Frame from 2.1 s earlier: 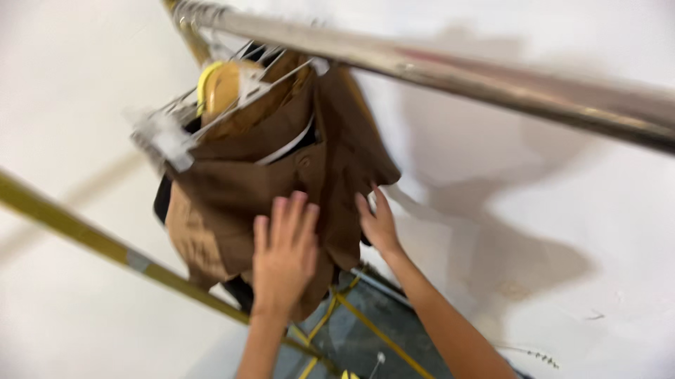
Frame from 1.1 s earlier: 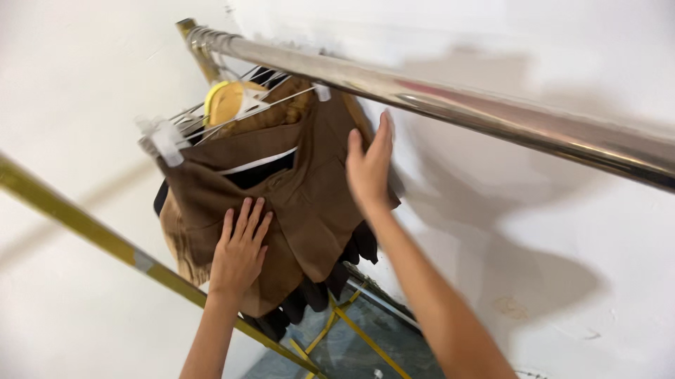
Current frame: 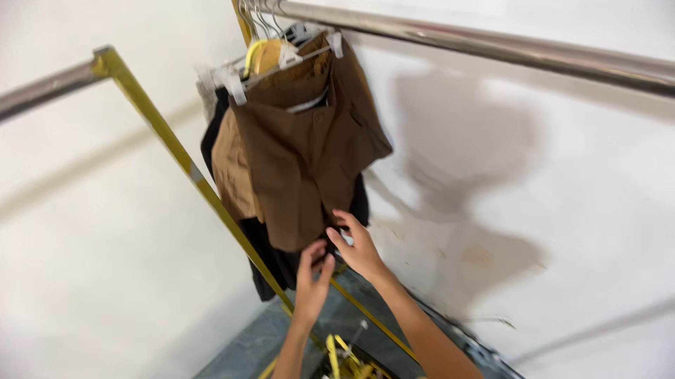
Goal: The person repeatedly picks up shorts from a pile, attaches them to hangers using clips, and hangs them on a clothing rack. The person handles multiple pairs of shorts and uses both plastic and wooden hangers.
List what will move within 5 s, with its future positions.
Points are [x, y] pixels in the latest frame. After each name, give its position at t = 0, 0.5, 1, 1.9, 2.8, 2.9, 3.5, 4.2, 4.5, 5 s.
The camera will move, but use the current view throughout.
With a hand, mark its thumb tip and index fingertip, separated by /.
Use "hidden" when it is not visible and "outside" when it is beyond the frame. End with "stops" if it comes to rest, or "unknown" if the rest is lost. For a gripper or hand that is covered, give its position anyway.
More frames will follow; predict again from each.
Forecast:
left hand: [330, 257]/[322, 241] [342, 373]/[336, 335] outside outside outside outside outside outside outside outside
right hand: [328, 233]/[334, 212] [356, 362]/[363, 326] outside outside outside outside outside outside outside outside

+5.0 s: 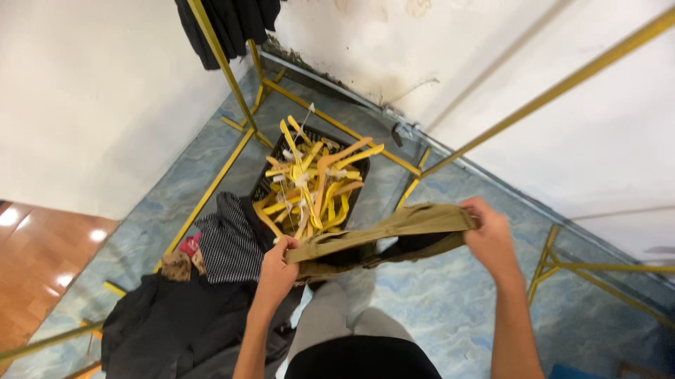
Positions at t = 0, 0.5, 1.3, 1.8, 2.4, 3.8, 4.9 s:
khaki shorts: [380, 240] [331, 202] [314, 187] [280, 163] [282, 177] [288, 183] [289, 229]
wire hanger with white clips: hidden hidden hidden hidden [329, 203] [341, 208] [287, 207]
left hand: [296, 257]/[298, 247] [279, 224]/[283, 219] [345, 212]/[346, 211] [312, 193]/[309, 186] [304, 206]/[301, 200] [308, 206]/[303, 207] [296, 212]/[305, 211]
right hand: [468, 228]/[458, 207] [421, 211]/[411, 209] [337, 183]/[334, 184] [315, 186]/[318, 177] [320, 184]/[322, 184] [337, 174]/[339, 172] [330, 246]/[335, 239]

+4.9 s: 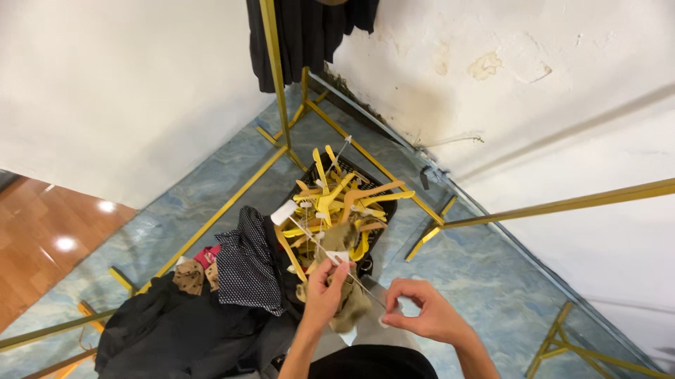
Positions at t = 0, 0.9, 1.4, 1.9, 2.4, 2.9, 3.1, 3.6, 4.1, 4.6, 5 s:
khaki shorts: [346, 295] [364, 254] [419, 222] [364, 199] [366, 230] [361, 232] [373, 229] [419, 222] [440, 197] [435, 214] [454, 214]
wire hanger with white clips: [337, 260] [401, 219] [448, 166] [434, 169] [437, 178] [419, 189] [424, 183] [471, 175] [486, 158] [474, 160] [460, 168]
left hand: [345, 264]/[352, 263] [409, 233]/[408, 233] [424, 222]/[421, 199] [383, 195]/[394, 176] [375, 184]/[370, 175] [372, 186]/[377, 169] [384, 183]/[386, 169] [427, 163]/[419, 158] [439, 173]/[433, 166] [435, 179]/[436, 169] [435, 178]/[441, 157]
right hand: [384, 317]/[390, 311] [360, 182]/[367, 170] [427, 169]/[417, 155] [423, 159]/[408, 147] [396, 198]/[388, 173] [376, 192]/[382, 193] [386, 190]/[391, 188] [428, 168]/[434, 178] [460, 162]/[449, 140] [459, 163]/[459, 152] [446, 176]/[444, 163]

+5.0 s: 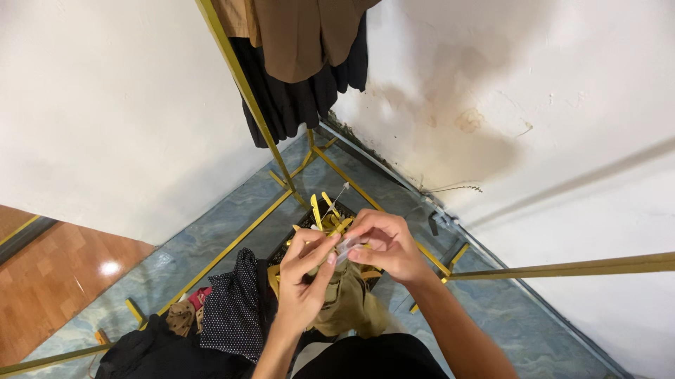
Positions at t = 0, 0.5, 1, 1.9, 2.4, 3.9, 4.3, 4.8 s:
khaki shorts: [348, 300] [316, 300] [273, 293] [231, 258] [362, 279] [291, 322] [259, 299] [268, 302]
wire hanger with white clips: [364, 247] [334, 258] [304, 272] [236, 235] [336, 246] [218, 314] [217, 301] [216, 304]
left hand: [336, 258]/[340, 236] [303, 263]/[298, 243] [250, 283]/[245, 260] [177, 253]/[139, 241] [324, 248]/[328, 223] [264, 283]/[267, 272] [257, 280]/[259, 272] [259, 278]/[261, 269]
right hand: [351, 254]/[350, 240] [321, 258]/[327, 233] [296, 257]/[290, 229] [318, 241]/[314, 238] [331, 257]/[338, 248] [293, 285]/[294, 276] [277, 288]/[278, 280] [275, 281]/[276, 275]

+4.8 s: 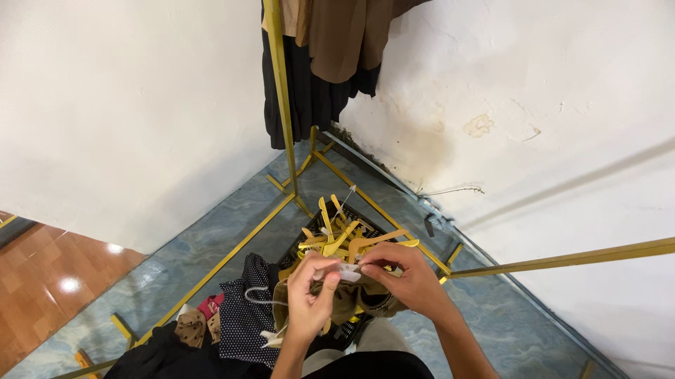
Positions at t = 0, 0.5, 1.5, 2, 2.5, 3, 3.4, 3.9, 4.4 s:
khaki shorts: [353, 295] [346, 290] [408, 291] [460, 313] [468, 298] [422, 273] [427, 182] [418, 38] [395, 12]
wire hanger with white clips: [301, 300] [309, 296] [407, 274] [517, 300] [573, 289] [493, 219] [514, 96] outside outside
left hand: [339, 272]/[337, 264] [347, 272]/[343, 255] [323, 283]/[330, 275] [364, 297]/[365, 286] [366, 282]/[357, 265] [344, 209]/[344, 203] [355, 109]/[353, 112] outside outside
right hand: [362, 273]/[361, 267] [359, 267]/[358, 257] [493, 279]/[494, 267] [544, 283]/[546, 267] [551, 263]/[543, 239] [494, 216]/[483, 210] [505, 126]/[494, 119] outside outside

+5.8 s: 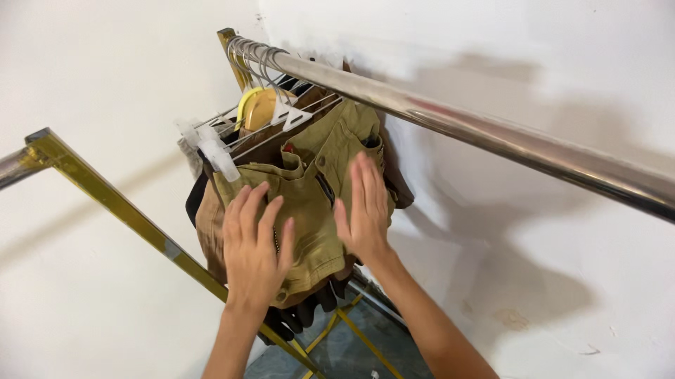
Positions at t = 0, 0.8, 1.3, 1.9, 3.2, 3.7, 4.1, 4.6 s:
left hand: [288, 217]/[275, 196] [327, 300]/[319, 264] [319, 246]/[309, 213] [361, 311]/[353, 293] outside outside outside outside
right hand: [337, 206]/[349, 180] [384, 153]/[389, 134] [336, 304]/[339, 283] [379, 266]/[381, 257] outside outside outside outside

